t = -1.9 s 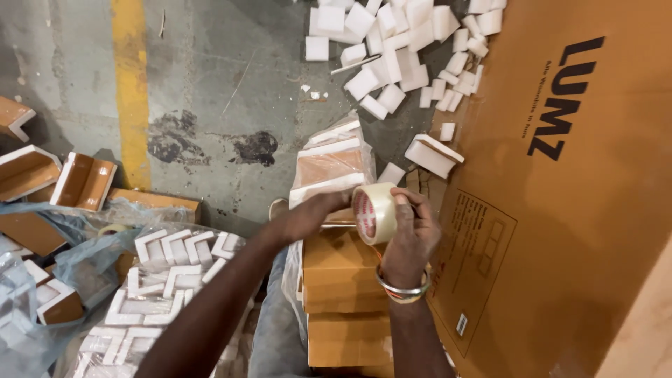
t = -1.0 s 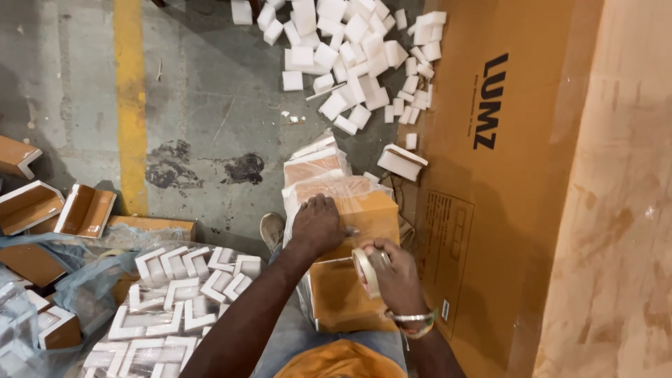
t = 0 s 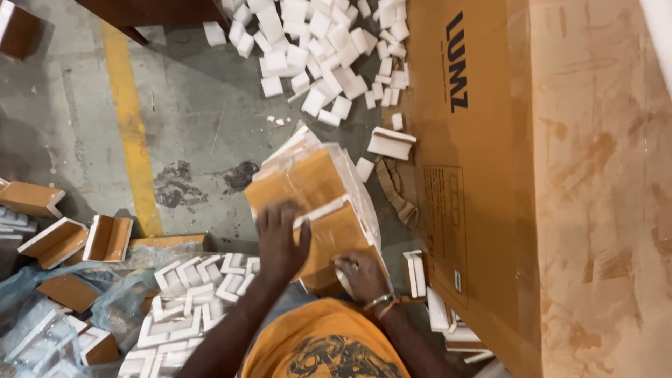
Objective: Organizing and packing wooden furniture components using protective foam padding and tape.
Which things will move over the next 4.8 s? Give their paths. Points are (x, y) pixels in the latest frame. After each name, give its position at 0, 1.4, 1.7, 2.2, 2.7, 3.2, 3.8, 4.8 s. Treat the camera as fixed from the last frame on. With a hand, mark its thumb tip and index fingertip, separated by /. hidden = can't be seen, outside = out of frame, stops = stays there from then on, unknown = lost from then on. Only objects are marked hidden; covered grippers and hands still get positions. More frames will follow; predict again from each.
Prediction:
roll of clear packing tape: (345, 279) (321, 217) (321, 208) (330, 185) (356, 216) (342, 179) (279, 120) (320, 143)
plastic-wrapped bundle of cardboard and foam corner protectors: (315, 210) (285, 174) (282, 166) (287, 135) (277, 118) (275, 106) (236, 75) (233, 46)
left hand: (307, 224)/(298, 205) (338, 260)/(333, 243) (332, 243)/(330, 232) (331, 211)/(331, 202) (323, 185)/(320, 179) (310, 160)/(306, 159) (235, 96)/(232, 95) (229, 43)/(220, 38)
right hand: (337, 261)/(337, 258) (305, 194)/(304, 189) (304, 185)/(303, 180) (327, 179)/(323, 169) (349, 201)/(347, 200) (334, 167)/(334, 165) (269, 109)/(273, 108) (311, 130)/(315, 130)

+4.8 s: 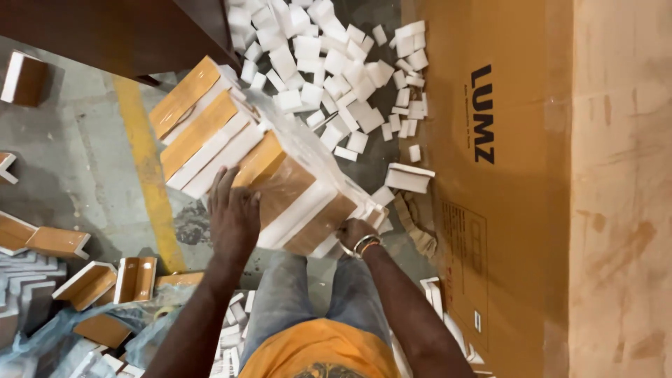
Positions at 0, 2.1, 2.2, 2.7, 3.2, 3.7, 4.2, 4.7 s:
roll of clear packing tape: (348, 242) hidden (354, 207) (358, 216) (366, 207) (360, 249) (368, 310) (367, 292)
plastic-wrapped bundle of cardboard and foam corner protectors: (262, 168) (272, 221) (267, 227) (278, 228) (278, 224) (272, 216) (304, 255) (312, 301)
left hand: (263, 195)/(254, 191) (395, 236)/(394, 217) (401, 245)/(401, 225) (366, 301)/(363, 297) (274, 267)/(284, 260) (247, 253)/(249, 242) (250, 264)/(262, 265) (249, 295)/(255, 299)

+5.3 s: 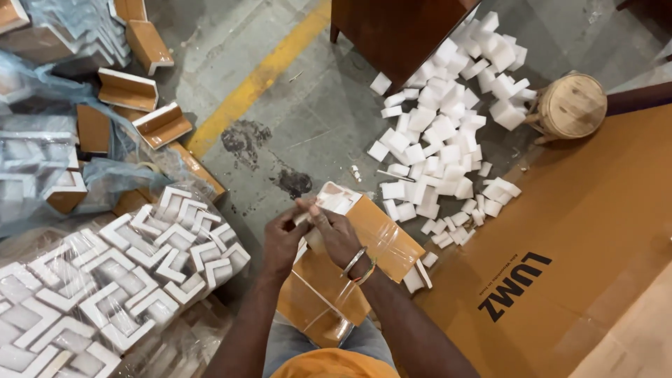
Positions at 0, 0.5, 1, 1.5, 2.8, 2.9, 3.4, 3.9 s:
roll of clear packing tape: (313, 231) (305, 251) (332, 263) (336, 260) (381, 315) (379, 307) (359, 267) (321, 251)
plastic-wrapped bundle of cardboard and foam corner protectors: (341, 268) (341, 268) (333, 255) (332, 245) (344, 273) (345, 268) (329, 243) (285, 229)
left hand: (309, 217)/(314, 204) (253, 204)/(252, 210) (296, 229)/(287, 226) (292, 228)/(286, 220) (291, 254)/(295, 235) (297, 263)/(301, 245) (350, 305)/(351, 286) (313, 278)/(309, 267)
right hand: (315, 210)/(304, 203) (305, 238)/(297, 231) (324, 263)/(329, 264) (332, 258)/(336, 256) (373, 311)/(375, 307) (370, 305)/(371, 302) (353, 268)/(354, 265) (315, 250)/(317, 245)

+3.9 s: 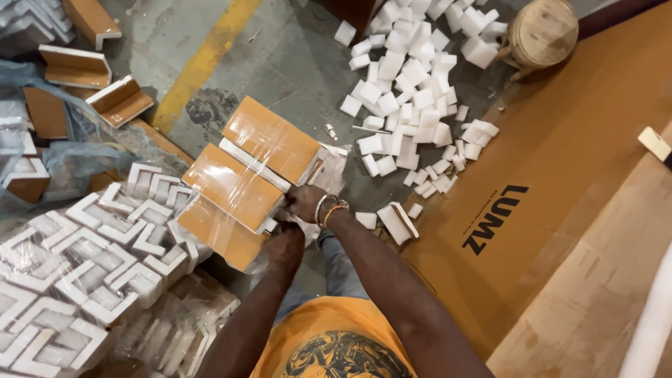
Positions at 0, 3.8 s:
roll of clear packing tape: (296, 207) (577, 313)
plastic-wrapped bundle of cardboard and foam corner protectors: (252, 187) (283, 168)
left hand: (294, 236)/(288, 226) (266, 238)/(262, 226)
right hand: (290, 206)/(292, 202) (553, 300)/(586, 293)

